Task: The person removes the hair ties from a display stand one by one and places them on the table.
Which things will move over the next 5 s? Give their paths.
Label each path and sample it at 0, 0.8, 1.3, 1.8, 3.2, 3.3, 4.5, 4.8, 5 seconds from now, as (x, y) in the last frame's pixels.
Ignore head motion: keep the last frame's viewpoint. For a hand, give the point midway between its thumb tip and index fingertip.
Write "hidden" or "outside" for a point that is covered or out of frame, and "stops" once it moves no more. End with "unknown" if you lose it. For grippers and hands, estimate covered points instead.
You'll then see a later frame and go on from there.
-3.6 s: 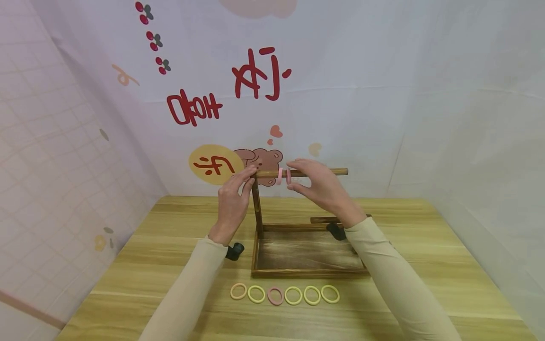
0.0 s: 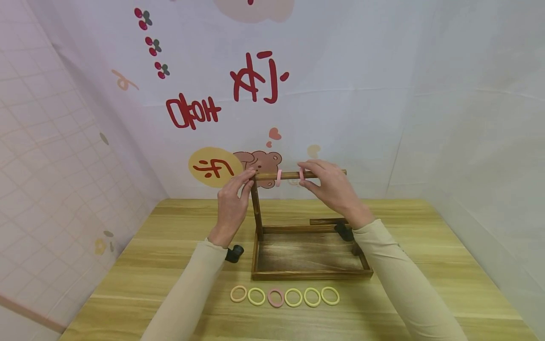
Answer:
darker pink hair tie: (301, 175) (308, 175) (311, 174) (314, 173) (325, 173) (326, 173) (334, 172) (336, 172) (338, 172)
right hand: (299, 175) (306, 174) (309, 174) (312, 173) (324, 173) (324, 173) (333, 172) stops

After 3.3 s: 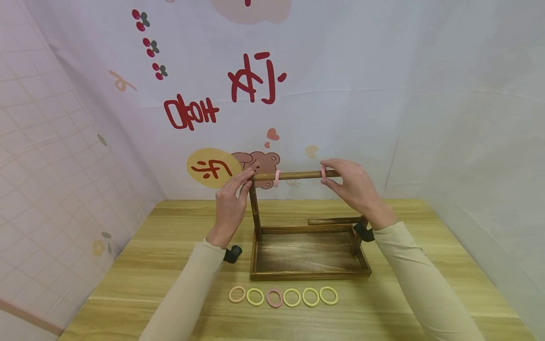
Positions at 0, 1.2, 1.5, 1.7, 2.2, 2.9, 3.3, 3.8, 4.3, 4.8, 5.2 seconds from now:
darker pink hair tie: (324, 173) (331, 172) (334, 172) (336, 172) (339, 172) (346, 172) (351, 176) (352, 187) (352, 205) (348, 229) (345, 247)
right hand: (322, 173) (331, 172) (334, 172) (335, 173) (338, 173) (347, 172) (352, 176) (352, 189) (352, 208) (349, 232) (346, 250)

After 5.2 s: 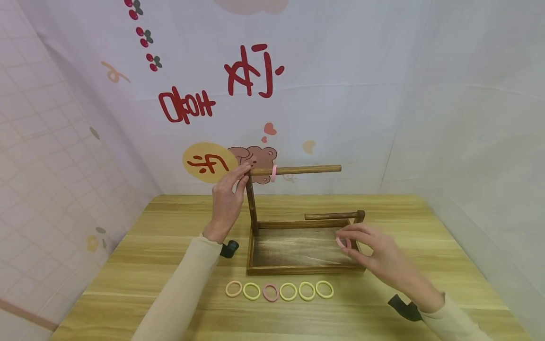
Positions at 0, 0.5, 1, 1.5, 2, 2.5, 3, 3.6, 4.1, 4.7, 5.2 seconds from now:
darker pink hair tie: (342, 242) (342, 262) (342, 271) (341, 280) (341, 284) (342, 286) stops
right hand: (343, 246) (341, 265) (340, 275) (339, 282) (337, 287) (338, 289) (339, 291) (336, 279) (330, 261) (318, 239) (306, 216)

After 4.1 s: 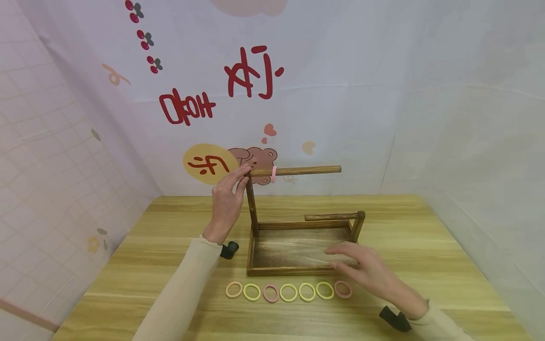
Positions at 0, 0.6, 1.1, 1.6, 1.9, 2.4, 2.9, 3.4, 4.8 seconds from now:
right hand: (330, 261) (318, 239) (306, 217) (293, 197) (287, 188) (280, 178) (275, 175) stops

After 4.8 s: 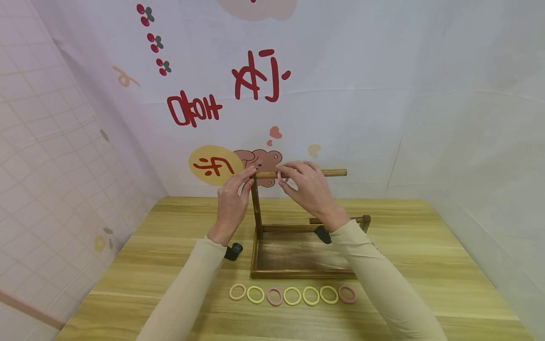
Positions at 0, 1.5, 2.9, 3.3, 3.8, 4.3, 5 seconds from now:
light pink hair tie: (279, 176) (289, 174) (301, 174) (304, 174) (307, 174) (311, 174) (315, 173)
right hand: (279, 175) (290, 174) (302, 173) (304, 173) (308, 173) (311, 173) (317, 172)

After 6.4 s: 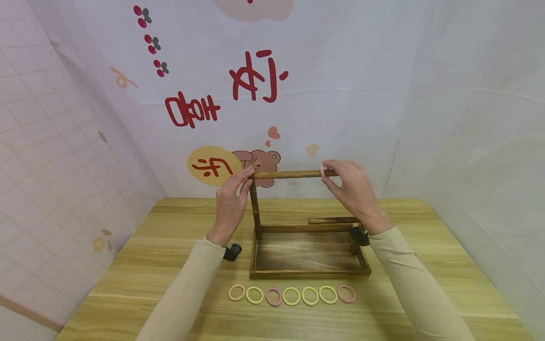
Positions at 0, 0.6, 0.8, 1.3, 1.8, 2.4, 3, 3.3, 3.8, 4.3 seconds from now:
light pink hair tie: (323, 172) (327, 173) (329, 173) (334, 172) (336, 172) (347, 175) (356, 193) (359, 206) (359, 229) (363, 257)
right hand: (324, 172) (329, 172) (331, 172) (336, 172) (339, 172) (349, 176) (356, 195) (357, 208) (359, 230) (362, 258)

